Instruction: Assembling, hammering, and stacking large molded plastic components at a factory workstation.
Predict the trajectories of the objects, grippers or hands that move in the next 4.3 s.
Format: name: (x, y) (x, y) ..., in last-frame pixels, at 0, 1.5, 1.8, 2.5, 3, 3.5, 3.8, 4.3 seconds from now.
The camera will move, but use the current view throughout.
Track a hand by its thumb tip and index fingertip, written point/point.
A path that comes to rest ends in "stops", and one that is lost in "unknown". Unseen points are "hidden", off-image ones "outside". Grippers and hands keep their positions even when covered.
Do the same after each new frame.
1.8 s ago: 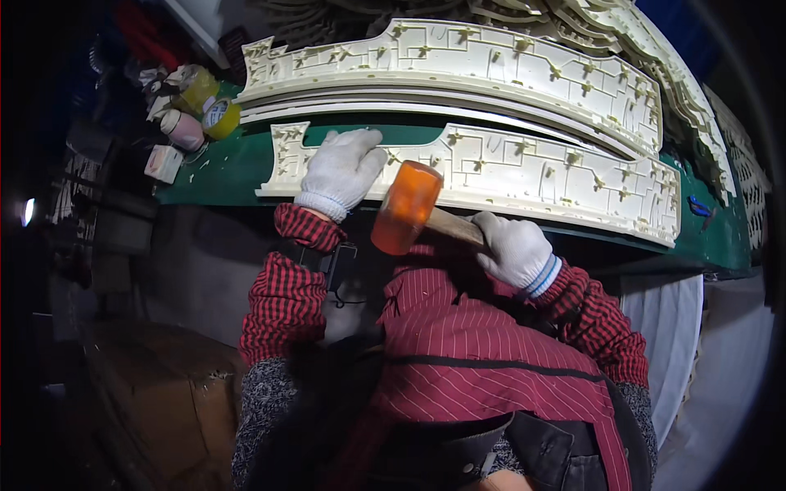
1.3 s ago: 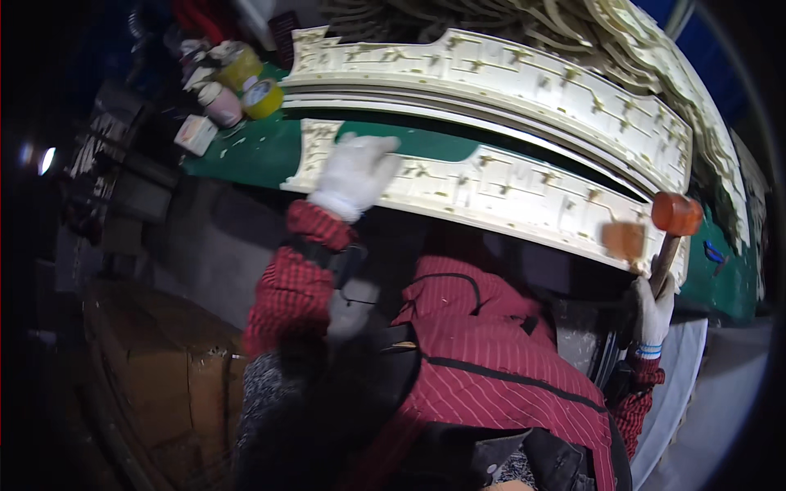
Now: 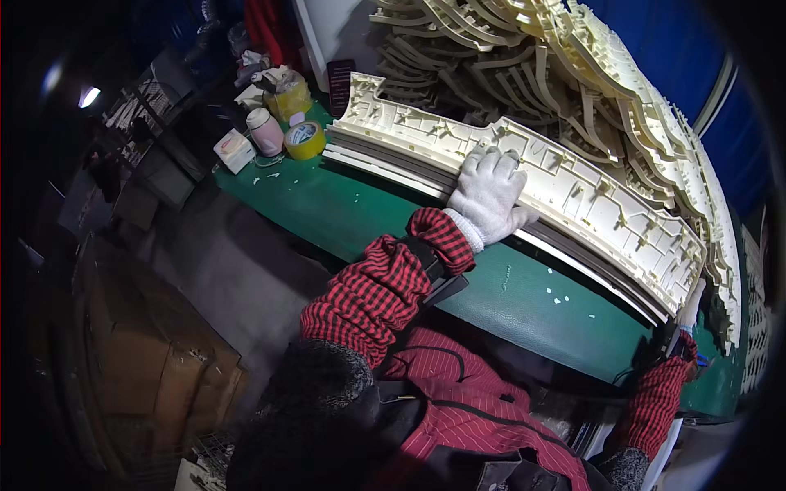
cream molded plastic panel: (534, 178) (503, 212) (700, 163) (721, 128) hidden hidden hidden hidden
stack of cream molded plastic panels: (531, 218) (483, 222) (695, 169) (702, 112) hidden hidden hidden hidden
left hand: (535, 215)/(515, 180) (535, 316)/(534, 267) unknown
right hand: (700, 281)/(684, 269) (616, 329)/(599, 241) (741, 223)/(737, 174) (693, 264)/(707, 218) unknown

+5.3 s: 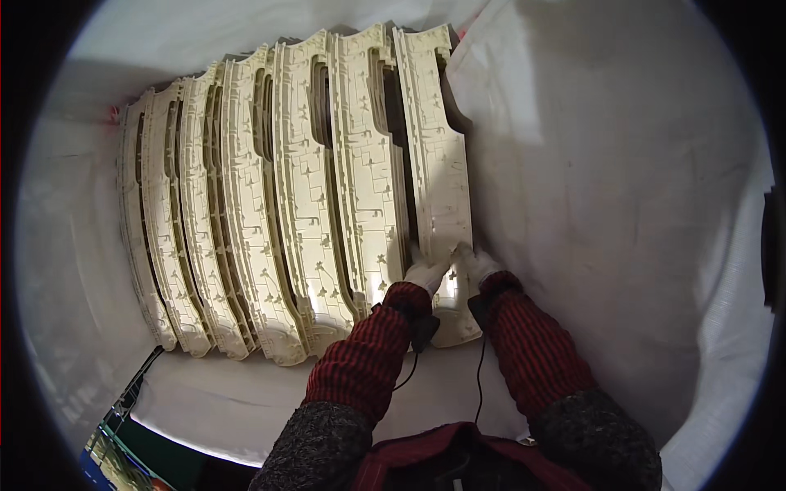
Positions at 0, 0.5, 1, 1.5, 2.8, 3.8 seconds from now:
left hand: (451, 265)/(425, 253) (435, 267)/(410, 247) (275, 413)/(280, 380) outside/(256, 480) outside outside
right hand: (463, 243)/(468, 256) (460, 249)/(469, 245) (413, 332)/(420, 338) (280, 489)/(266, 481) (71, 341)/(70, 328) unknown

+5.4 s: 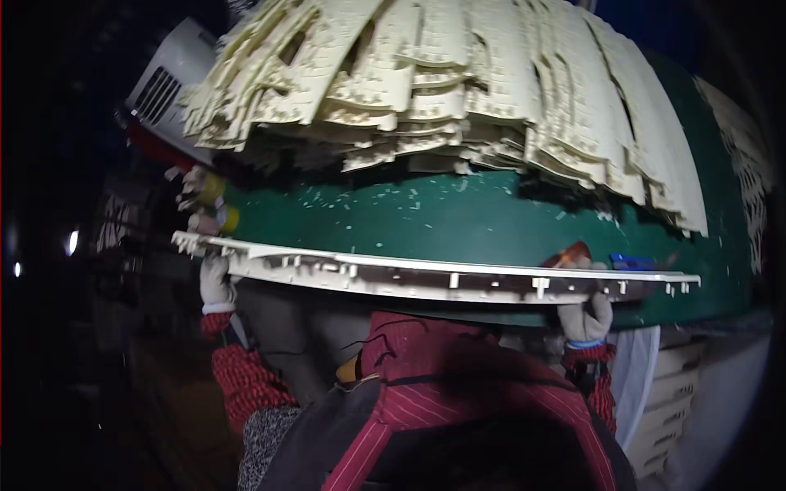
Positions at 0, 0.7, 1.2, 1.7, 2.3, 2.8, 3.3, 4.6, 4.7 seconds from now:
cream molded plastic panel: (430, 279) (307, 249) (310, 257) (363, 247) (381, 273) (367, 284) (387, 287) (379, 246) (380, 245)
left hand: (223, 256)/(224, 248) (234, 250)/(236, 246) (241, 242)/(245, 236) (230, 229)/(231, 222) (241, 238)/(241, 229) (268, 219)/(272, 211) (261, 220)/(266, 211) (213, 237)/(216, 227) (214, 236)/(216, 227)
right hand: (601, 296)/(593, 263) (512, 275)/(520, 254) (555, 263)/(550, 243) (529, 273)/(531, 247) (574, 304)/(590, 270) (600, 384)/(612, 352) (583, 352)/(591, 326) (474, 268)/(477, 255) (473, 269)/(477, 255)

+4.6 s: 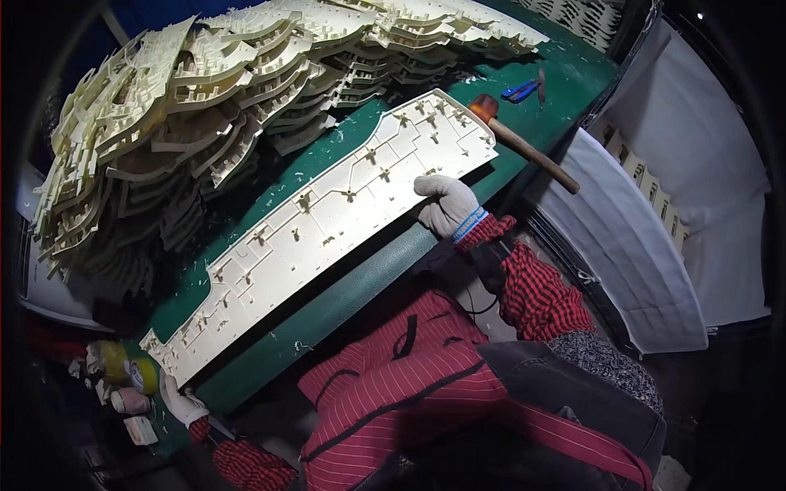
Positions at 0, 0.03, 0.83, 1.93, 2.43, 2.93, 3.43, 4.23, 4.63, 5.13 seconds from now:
cream molded plastic panel: (325, 227) (326, 226) (295, 229) (350, 269) (310, 263) (300, 278) (303, 272) stops
narrow cream plastic strip with tabs: hidden hidden hidden hidden hidden hidden hidden hidden (53, 239) (289, 343)
left hand: (164, 375)/(161, 368) (164, 374)/(161, 367) (166, 371)/(166, 365) (170, 383)/(165, 368) (164, 419)/(156, 410) (41, 254)/(33, 254) (41, 205)/(39, 228) unknown
right hand: (414, 179)/(407, 172) (414, 180)/(407, 172) (434, 156)/(422, 150) (427, 150)/(433, 166) (396, 169)/(390, 174) (363, 268)/(352, 269) (352, 282)/(339, 278) (351, 282)/(339, 272) (390, 233)/(370, 198) (412, 213)/(387, 201)

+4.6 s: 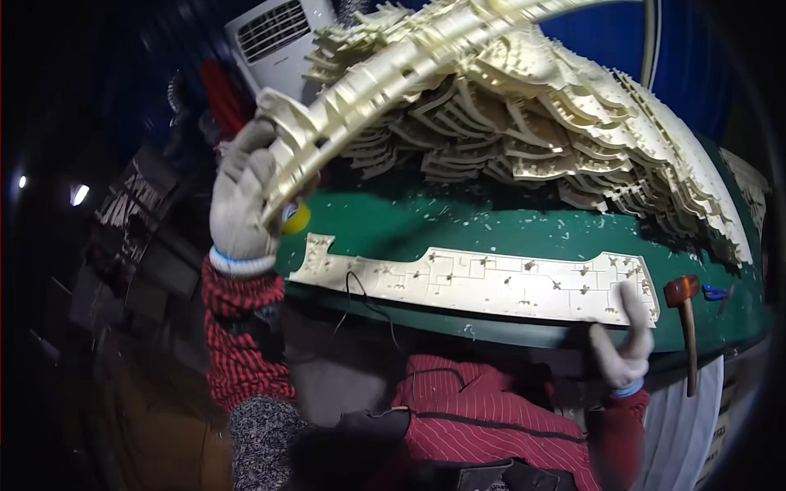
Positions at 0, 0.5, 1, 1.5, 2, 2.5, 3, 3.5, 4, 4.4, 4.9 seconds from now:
orange-headed mallet with wooden handle: (686, 314) (686, 314) (686, 314) (686, 314) (686, 314) (686, 314) (686, 314) (686, 314) (669, 361) (584, 345) (541, 344)
cream molded plastic panel: (479, 281) (479, 281) (472, 280) (474, 290) (478, 291) (495, 298) (511, 293) (524, 291) (528, 290) (533, 288) (520, 289)
narrow cream plastic strip with tabs: (399, 64) (491, 331) (468, 307) (468, 316) (470, 325) (478, 336) (477, 324) (500, 315) stops
left hand: (269, 153)/(281, 127) (338, 306)/(329, 286) (403, 309)/(399, 285) (399, 313)/(398, 290) (430, 316)/(430, 295) (424, 322)/(425, 296) (424, 316)/(420, 243) (435, 319)/(426, 241) (461, 321)/(452, 243) (464, 321)/(460, 246) (472, 324)/(486, 266)
right hand: (604, 322)/(618, 290) (620, 321)/(620, 301) (535, 321)/(534, 297) (533, 323)/(536, 300) (531, 328)/(534, 304) (528, 326)/(532, 307) (544, 335)/(555, 301) (650, 306)/(661, 292) (637, 377)/(650, 369) (572, 380)/(593, 367) (541, 365)/(554, 337)

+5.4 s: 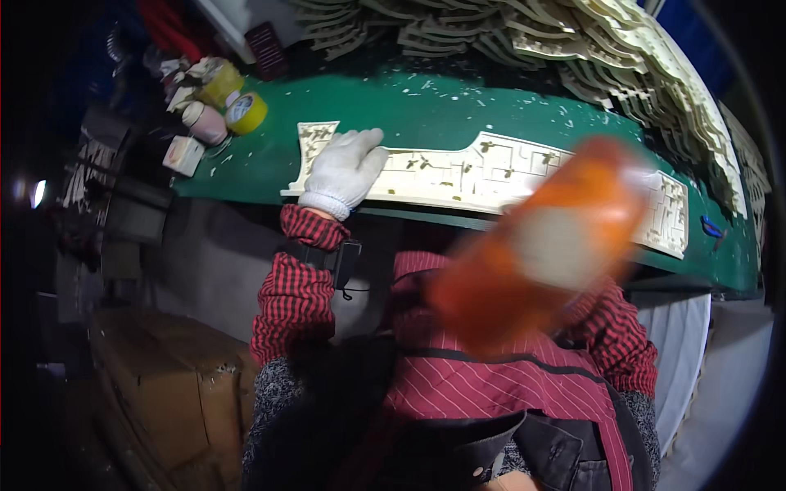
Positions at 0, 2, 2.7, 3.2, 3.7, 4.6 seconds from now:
orange-headed mallet with wooden handle: (543, 248) hidden hidden (660, 242) stops
cream molded plastic panel: (491, 176) (596, 174) stops
left hand: (392, 156)/(381, 134) (590, 298)/(588, 286) (651, 366)/(675, 335) (583, 222)/(635, 203) (643, 250)/(677, 248) (561, 346)/(573, 348)
right hand: (489, 252)/(495, 213) (601, 171)/(611, 147) (567, 296)/(580, 279) (537, 302)/(532, 296) (547, 358)/(550, 358) (554, 394)/(548, 389)

